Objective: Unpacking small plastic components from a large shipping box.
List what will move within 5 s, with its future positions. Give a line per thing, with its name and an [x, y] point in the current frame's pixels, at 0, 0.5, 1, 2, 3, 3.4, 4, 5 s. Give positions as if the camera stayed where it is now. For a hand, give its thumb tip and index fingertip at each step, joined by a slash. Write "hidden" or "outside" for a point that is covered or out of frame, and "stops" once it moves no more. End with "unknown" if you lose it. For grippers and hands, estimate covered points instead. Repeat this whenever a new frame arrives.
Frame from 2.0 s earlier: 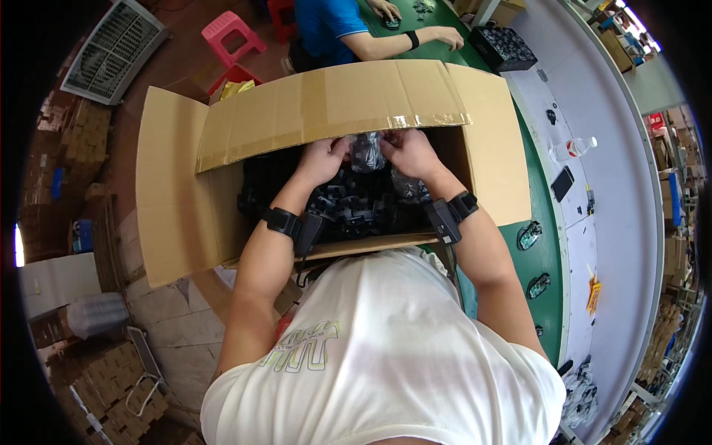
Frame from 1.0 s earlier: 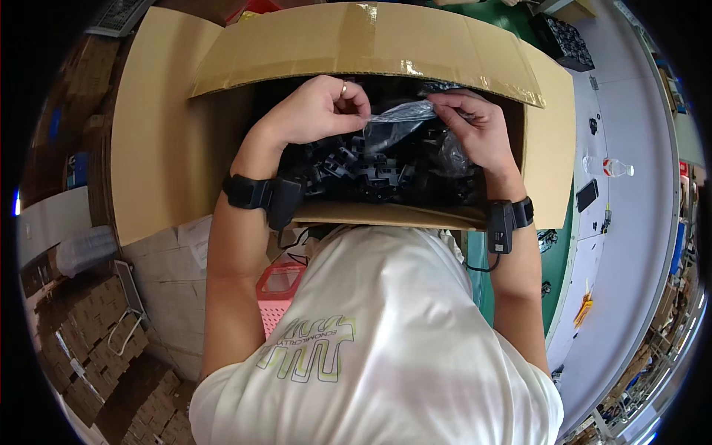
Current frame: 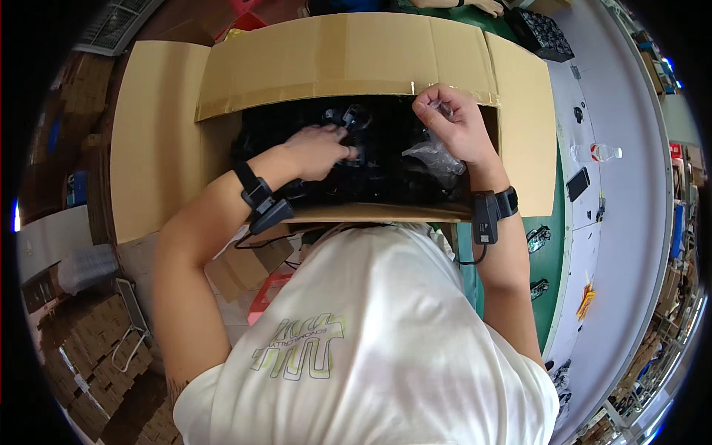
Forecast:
bunch of empty clear plastic bags: [436, 156] [443, 164] [440, 159] [424, 166] [425, 166] [426, 159] [445, 149] [427, 179]
small clear component bag: hidden hidden hidden [372, 138] [370, 129] [381, 126] hidden hidden
left hand: [325, 166]/[352, 157] [397, 171]/[403, 159] [400, 150]/[394, 147] [364, 121]/[353, 138] [356, 124]/[356, 115] [364, 108]/[364, 104] [422, 187]/[424, 176] [356, 140]/[357, 137]
right hand: [416, 110]/[416, 110] [433, 119]/[424, 112] [433, 122]/[428, 116] [395, 119]/[392, 114] [394, 115]/[391, 109] [395, 112]/[397, 102] [427, 113]/[421, 103] [384, 151]/[381, 137]

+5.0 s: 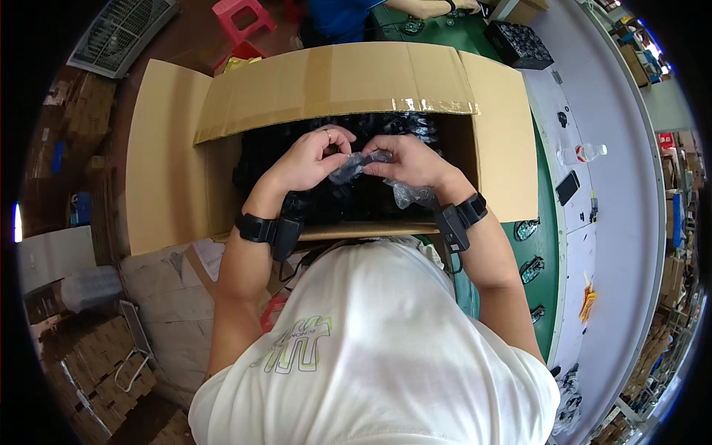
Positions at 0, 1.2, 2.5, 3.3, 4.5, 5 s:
bunch of empty clear plastic bags: [412, 194] [411, 180] [422, 147] [392, 188] [399, 178] [397, 182]
small clear component bag: [353, 166] [345, 147] hidden hidden hidden hidden
left hand: [344, 161]/[345, 158] [332, 140]/[331, 137] [399, 196]/[398, 188] [348, 168]/[355, 134] [337, 148]/[336, 144] [330, 150]/[322, 149]
right hand: [371, 170]/[368, 158] [383, 133]/[386, 133] [423, 108]/[420, 104] [364, 157]/[357, 140] [371, 150]/[372, 140] [371, 147]/[368, 140]

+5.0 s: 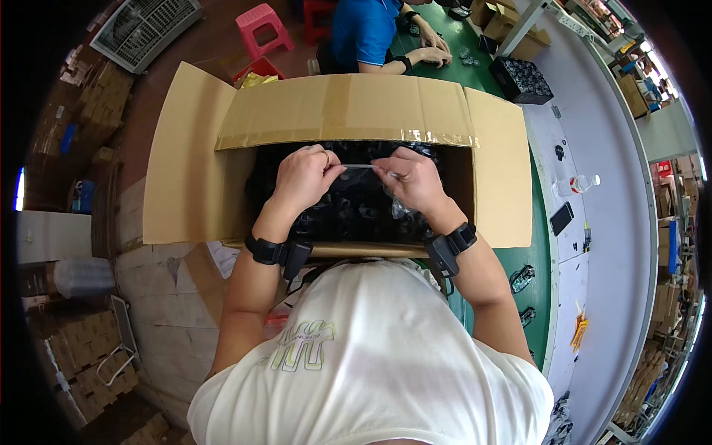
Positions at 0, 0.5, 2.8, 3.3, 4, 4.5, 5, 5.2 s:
bunch of empty clear plastic bags: [400, 204] [434, 156] [401, 197] [401, 193] [452, 161] [429, 173] [413, 209] [410, 203]
small clear component bag: [357, 177] [411, 143] hidden hidden hidden hidden hidden hidden
left hand: [341, 170]/[334, 168] [396, 144]/[396, 152] [358, 184]/[355, 179] [347, 171]/[347, 165] [415, 195]/[412, 191] [407, 217]/[407, 208] [351, 172]/[356, 165] [332, 163]/[334, 153]
right hand: [379, 170]/[377, 163] [445, 141]/[451, 140] [391, 162]/[389, 158] [386, 164]/[388, 161] [472, 139]/[466, 139] [429, 135]/[431, 147] [381, 183]/[381, 174] [386, 172]/[388, 177]

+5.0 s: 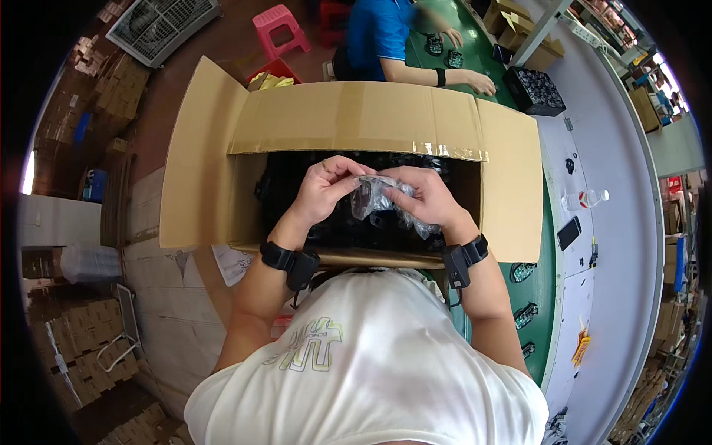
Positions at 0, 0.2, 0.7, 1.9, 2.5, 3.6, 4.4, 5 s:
bunch of empty clear plastic bags: [418, 219] [415, 213] [421, 214] [422, 221] [416, 214] [449, 176] [406, 213] [413, 209]
left hand: [358, 180]/[363, 173] [339, 171]/[342, 161] [344, 186]/[345, 183] [326, 185]/[335, 185] [331, 192]/[340, 193] [423, 206]/[429, 201] [344, 164]/[351, 176] [348, 182]/[349, 180]
right hand: [388, 192]/[388, 183] [393, 181]/[395, 186] [396, 177]/[389, 172] [393, 188]/[387, 188] [393, 176]/[395, 176] [472, 155]/[466, 151] [383, 187]/[385, 173] [394, 171]/[389, 163]

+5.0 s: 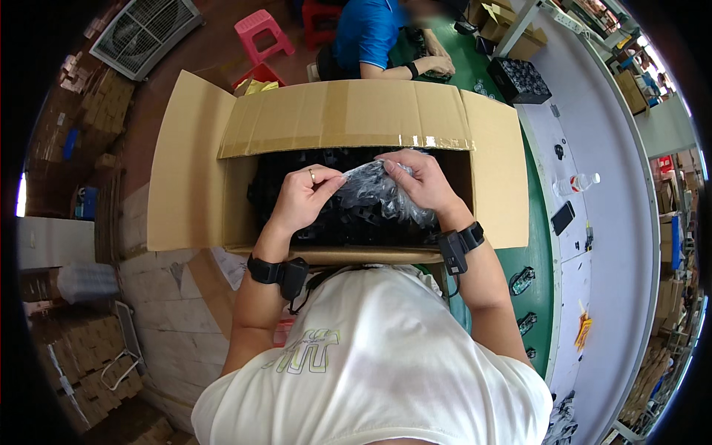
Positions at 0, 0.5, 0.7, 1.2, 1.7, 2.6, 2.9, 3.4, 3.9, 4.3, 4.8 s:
bunch of empty clear plastic bags: [407, 204] [406, 205] [407, 203] [406, 198] [430, 172] [419, 197] [399, 210] [408, 205] [397, 197] [392, 205] [448, 155]
small clear component bag: [366, 185] [359, 183] [361, 179] [363, 169] [411, 177] hidden hidden hidden hidden hidden hidden
small clear component bag: hidden hidden hidden hidden hidden [385, 178] [360, 189] [356, 187] [355, 180] [372, 213] hidden
left hand: [341, 180]/[342, 178] [336, 173]/[334, 170] [337, 165]/[335, 162] [340, 155]/[337, 151] [412, 150]/[419, 151] [383, 169]/[384, 181] [342, 171]/[349, 186] [330, 180]/[322, 179] [329, 173]/[319, 174] [390, 161]/[390, 163] [420, 203]/[421, 196]
right hand: [387, 167]/[381, 159] [385, 169]/[375, 158] [390, 167]/[380, 154] [392, 161]/[392, 156] [444, 143]/[447, 134] [398, 182]/[400, 142] [382, 185]/[371, 168] [388, 175]/[386, 170] [388, 165]/[393, 164] [392, 161]/[388, 141] [478, 135]/[473, 127]

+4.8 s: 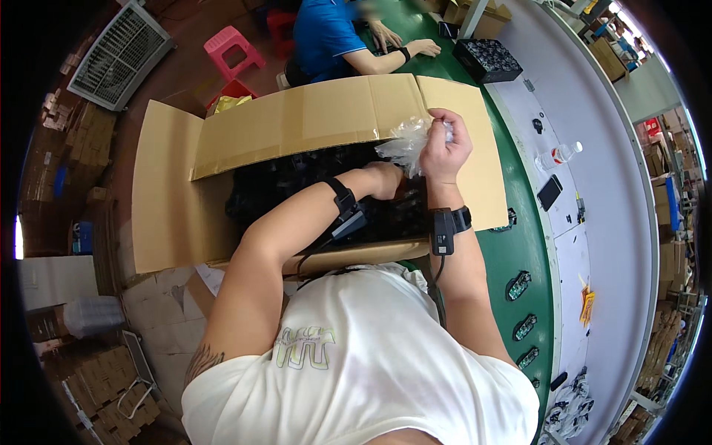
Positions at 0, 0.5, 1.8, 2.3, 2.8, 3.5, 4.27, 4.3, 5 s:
bunch of empty clear plastic bags: [409, 144] [383, 188] [367, 199] [364, 195] [382, 164] [392, 143] [355, 190] stops
small clear component bag: hidden [364, 183] [324, 192] [328, 186] [362, 165] hidden hidden hidden hidden
left hand: [395, 196]/[396, 189] [363, 191]/[367, 185] [306, 184]/[305, 182] [309, 173]/[308, 170] [338, 155]/[351, 143] [391, 195]/[391, 189] [316, 188]/[317, 186] [316, 190]/[317, 185] [300, 180]/[299, 178]
right hand: [438, 119]/[432, 111] [368, 161]/[366, 151] [352, 180]/[348, 175] [356, 171]/[348, 161] [387, 140]/[383, 129] [410, 128]/[403, 122] [344, 169]/[343, 166] stops

